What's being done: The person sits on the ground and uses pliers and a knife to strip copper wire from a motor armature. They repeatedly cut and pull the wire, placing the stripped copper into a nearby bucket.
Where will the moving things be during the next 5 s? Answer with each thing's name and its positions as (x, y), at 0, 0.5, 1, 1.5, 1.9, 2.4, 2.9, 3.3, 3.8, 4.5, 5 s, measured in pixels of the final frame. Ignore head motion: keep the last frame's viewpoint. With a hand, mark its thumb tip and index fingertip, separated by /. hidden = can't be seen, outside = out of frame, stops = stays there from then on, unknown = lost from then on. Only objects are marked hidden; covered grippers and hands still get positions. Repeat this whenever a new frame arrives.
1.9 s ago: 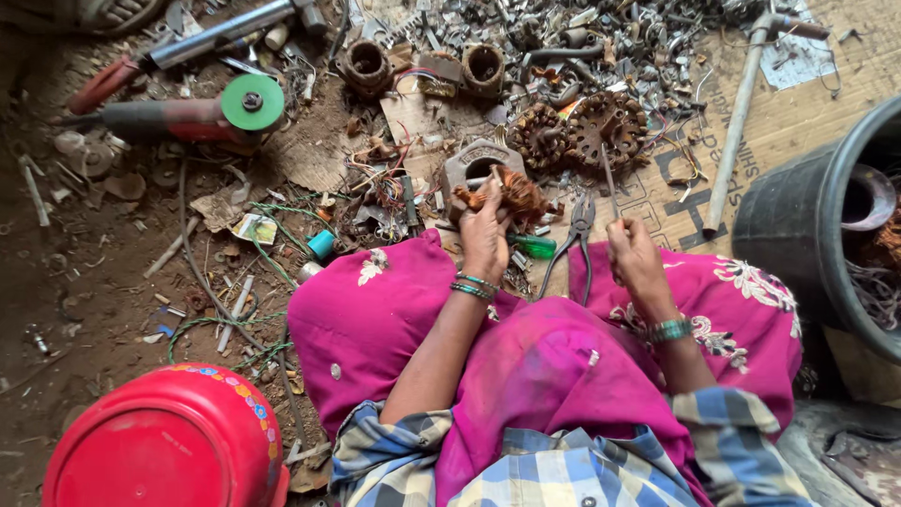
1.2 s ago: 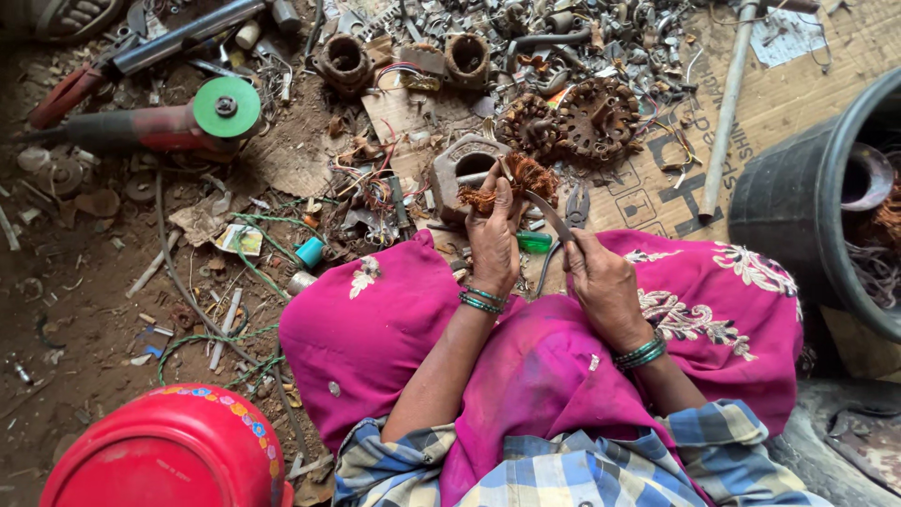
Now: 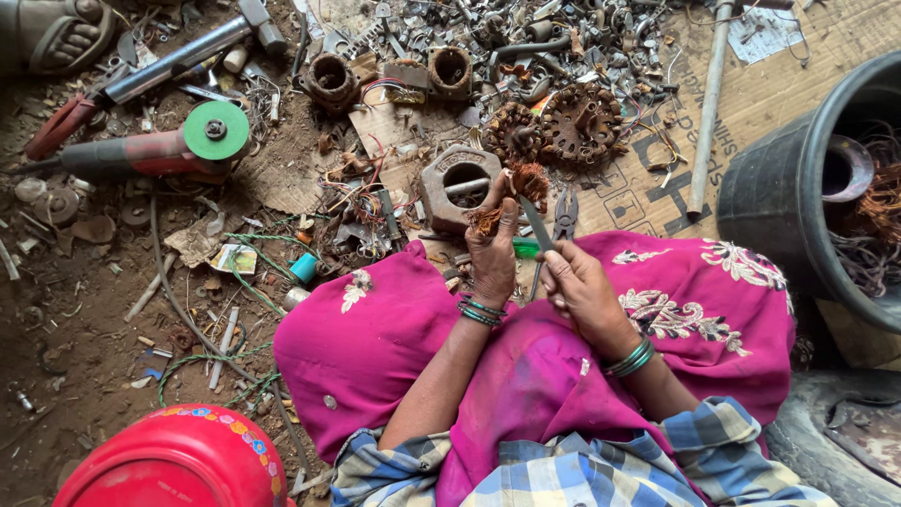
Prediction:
knife with orange handle: (546, 245) (537, 257) (546, 260) (561, 255) (558, 243) (568, 234) (553, 227) (529, 216) (564, 178) (544, 217) (542, 229)
copper wire bundle: (515, 192) (518, 192) (517, 202) (514, 199) (514, 199) (519, 204) (518, 207) (507, 203) (481, 200) (476, 190) (483, 188)
left hand: (511, 205)/(505, 177) (492, 201)/(496, 184) (490, 201)/(496, 188) (497, 205)/(496, 184) (504, 209)/(493, 183) (500, 209)/(497, 190) (523, 217)/(511, 190) (514, 214)/(503, 188) (463, 203)/(459, 191) (463, 195)/(459, 181) (486, 198)/(467, 176)
right hand: (547, 255)/(536, 260) (542, 251)/(533, 262) (551, 247)/(544, 266) (556, 257)/(549, 221) (556, 256)/(545, 220) (569, 233)/(559, 222) (538, 220)/(538, 204) (520, 215)/(532, 197) (557, 175)/(544, 168) (525, 209)/(523, 200) (531, 219)/(522, 202)

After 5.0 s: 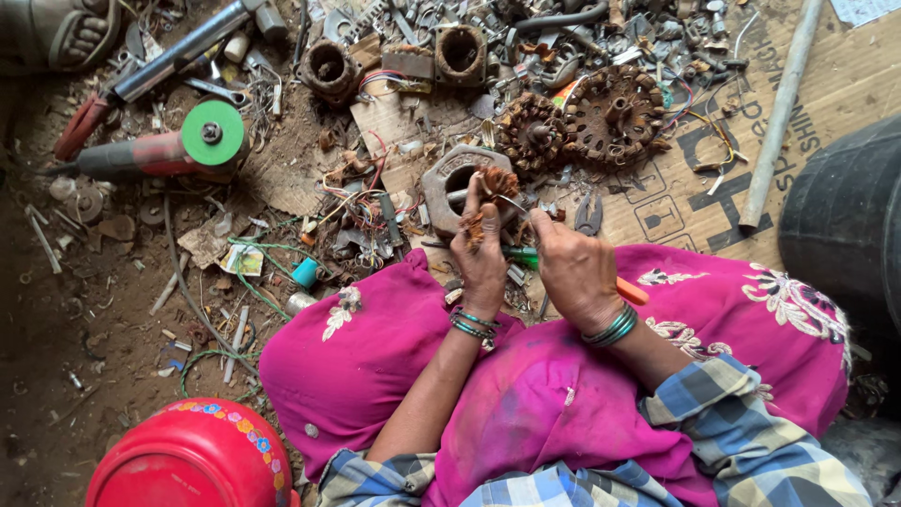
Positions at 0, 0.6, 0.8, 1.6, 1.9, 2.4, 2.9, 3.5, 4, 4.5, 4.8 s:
knife with orange handle: (560, 239) (542, 238) (547, 252) (545, 218) (537, 246) (543, 225) (542, 238) (566, 246) (544, 279) stops
copper wire bundle: (491, 193) (495, 191) (498, 190) (489, 189) (502, 191) (512, 193) (506, 203) (500, 206) (476, 193) (518, 207) (509, 207)
left hand: (493, 208)/(475, 176) (458, 201)/(474, 183) (458, 200)/(478, 193) (473, 200)/(472, 177) (459, 198)/(480, 182) (502, 202)/(505, 189) (479, 195)/(493, 207) (462, 199)/(451, 186) (439, 193)/(462, 190) (523, 221)/(508, 182) (513, 213)/(495, 181)
right hand: (547, 227)/(539, 206) (536, 224)/(532, 238) (540, 217)/(531, 234) (536, 215)/(535, 215) (533, 222)/(526, 239) (539, 218)/(531, 234) (531, 236)/(533, 236) (520, 247)/(533, 237) (511, 252)/(509, 243) (540, 210)/(530, 214) (531, 235)/(528, 224)

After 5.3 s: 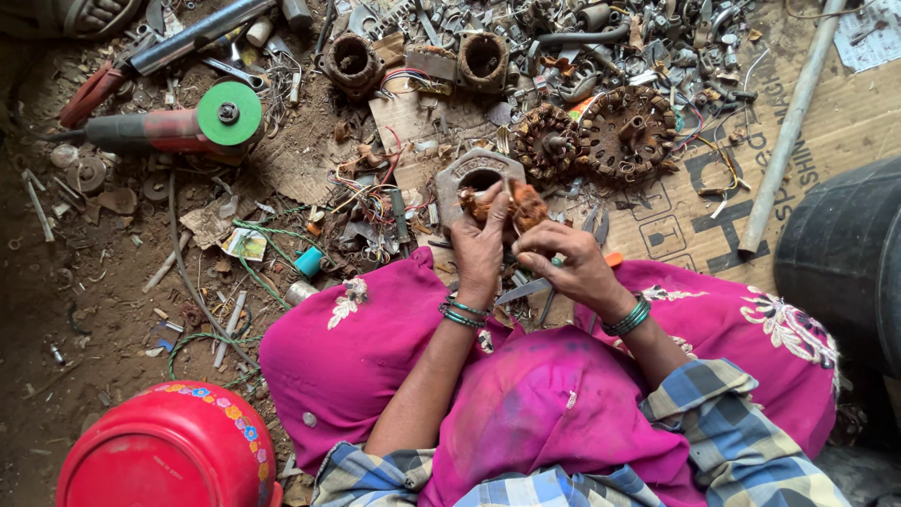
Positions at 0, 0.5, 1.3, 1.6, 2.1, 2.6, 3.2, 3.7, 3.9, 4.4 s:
copper wire bundle: (512, 207) (508, 203) (504, 201) (501, 197) (508, 213) (581, 215) (601, 188) (669, 187) (641, 190) (629, 201)
smaller copper wire clump: hidden hidden hidden hidden hidden hidden (506, 214) (508, 202) (514, 199) (874, 104)
left hand: (502, 199)/(505, 182) (494, 196)/(492, 179) (474, 192)/(480, 176) (484, 196)/(486, 176) (451, 186)/(488, 188) (482, 185)/(522, 185) (506, 203)/(517, 202) (462, 196)/(499, 188) (477, 202)/(506, 183) (861, 184)/(863, 136)
right hand: (523, 259)/(519, 248) (518, 270)/(515, 261) (514, 262)/(508, 234) (526, 281)/(503, 279) (518, 266)/(499, 255) (587, 191)/(590, 169) (635, 180)/(631, 168) (713, 174)/(714, 166) (678, 178)/(680, 168) (661, 176)/(651, 166)

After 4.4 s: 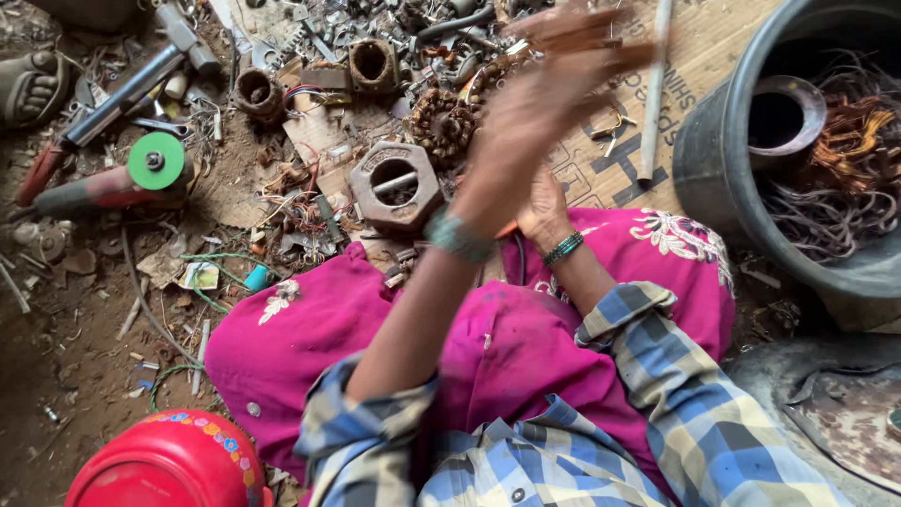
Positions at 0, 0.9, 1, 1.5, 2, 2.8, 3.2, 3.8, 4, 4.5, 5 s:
copper wire bundle: (498, 169) (471, 191) (465, 189) (423, 165) (335, 178) (423, 197) (444, 206) (440, 205) (441, 203) (437, 200) (440, 192)
left hand: (582, 98)/(596, 63) (455, 217)/(450, 190) (448, 217)/(445, 198) (413, 199)/(421, 199) (334, 196)/(340, 197) (424, 212)/(421, 203) (444, 218)/(438, 209) (432, 226)/(435, 222) (432, 225)/(434, 218) (431, 219)/(412, 183) (429, 219)/(424, 213)
right hand: (529, 143)/(519, 137) (480, 172)/(469, 167) (482, 172)/(471, 166) (470, 182)/(458, 182) (465, 223)/(448, 227) (436, 220)/(439, 196) (447, 199)/(453, 192) (463, 185)/(449, 180) (457, 193)/(445, 196) (458, 188)/(449, 194) (463, 180)/(451, 182)

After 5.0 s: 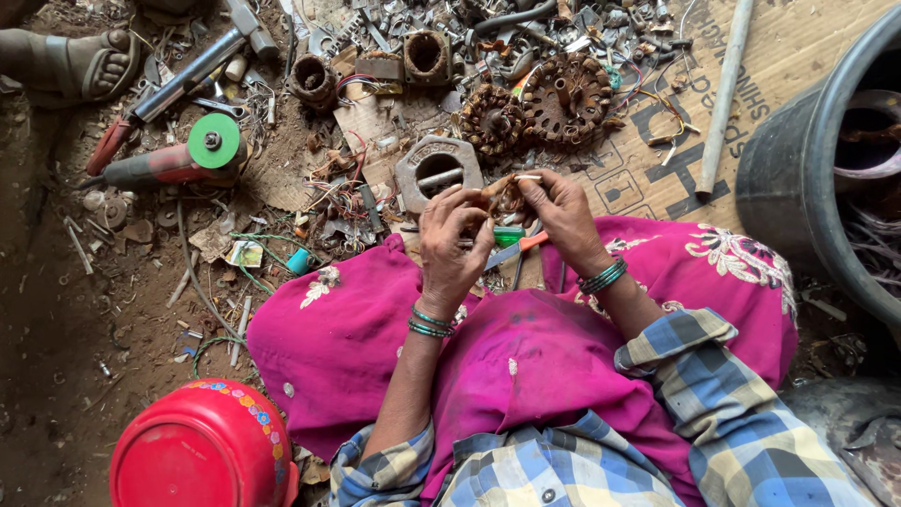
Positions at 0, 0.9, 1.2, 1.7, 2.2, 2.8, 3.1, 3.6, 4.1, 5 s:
copper wire bundle: (500, 194) (511, 199) (531, 215) (510, 217) (507, 215) (505, 217) (498, 213) (493, 217) (503, 216) (504, 220)
left hand: (488, 223)/(483, 217) (524, 239)/(527, 237) (489, 223)/(486, 223) (498, 222)/(500, 208) (506, 225)/(491, 206) (493, 223)/(502, 220) (493, 224)/(485, 217) (482, 218)/(477, 218) (500, 228)/(493, 203) (504, 238)/(499, 213)
right hand: (524, 184)/(510, 185) (553, 168)/(536, 164) (569, 167)/(550, 171) (518, 199)/(502, 202) (512, 201)/(507, 213) (517, 201)/(514, 211) (513, 200)/(508, 209) (511, 210)/(500, 206) (513, 198)/(514, 197) (518, 196)/(513, 205)

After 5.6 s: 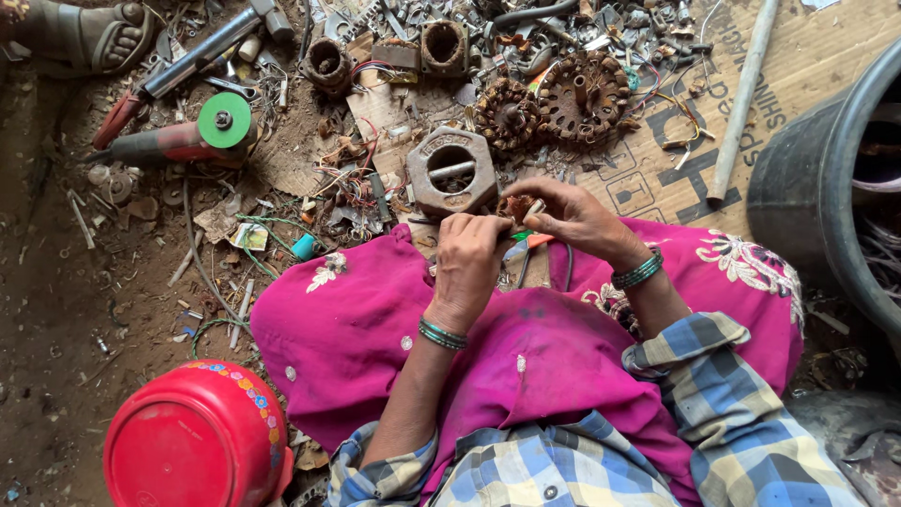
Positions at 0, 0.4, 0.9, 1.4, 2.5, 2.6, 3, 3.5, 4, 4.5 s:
knife with orange handle: (528, 244) (528, 244) (528, 244) (528, 247) (579, 221) stops
metal pliers: (546, 239) (546, 239) (546, 239) (546, 239) (524, 251) (525, 248) (521, 250) (555, 230) (480, 272) (347, 383)
copper wire bundle: (515, 210) (501, 219) (493, 203) (427, 213) (444, 221) (445, 219) (446, 215) (445, 211) (451, 212) (449, 217)
left hand: (518, 235)/(507, 220) (509, 241)/(491, 192) (476, 222)/(474, 205) (436, 214)/(433, 202) (457, 224)/(436, 214) (457, 223)/(437, 213) (457, 220)/(438, 218) (454, 218)/(440, 211) (454, 217)/(446, 231) (451, 216)/(440, 228)
right hand: (526, 218)/(510, 192) (538, 194)/(526, 183) (538, 195)/(534, 170) (568, 231)/(564, 216) (548, 271)/(565, 217) (555, 261)/(572, 216) (565, 238)/(568, 243) (615, 226)/(613, 226) (565, 259)/(563, 234) (495, 306)/(504, 265)

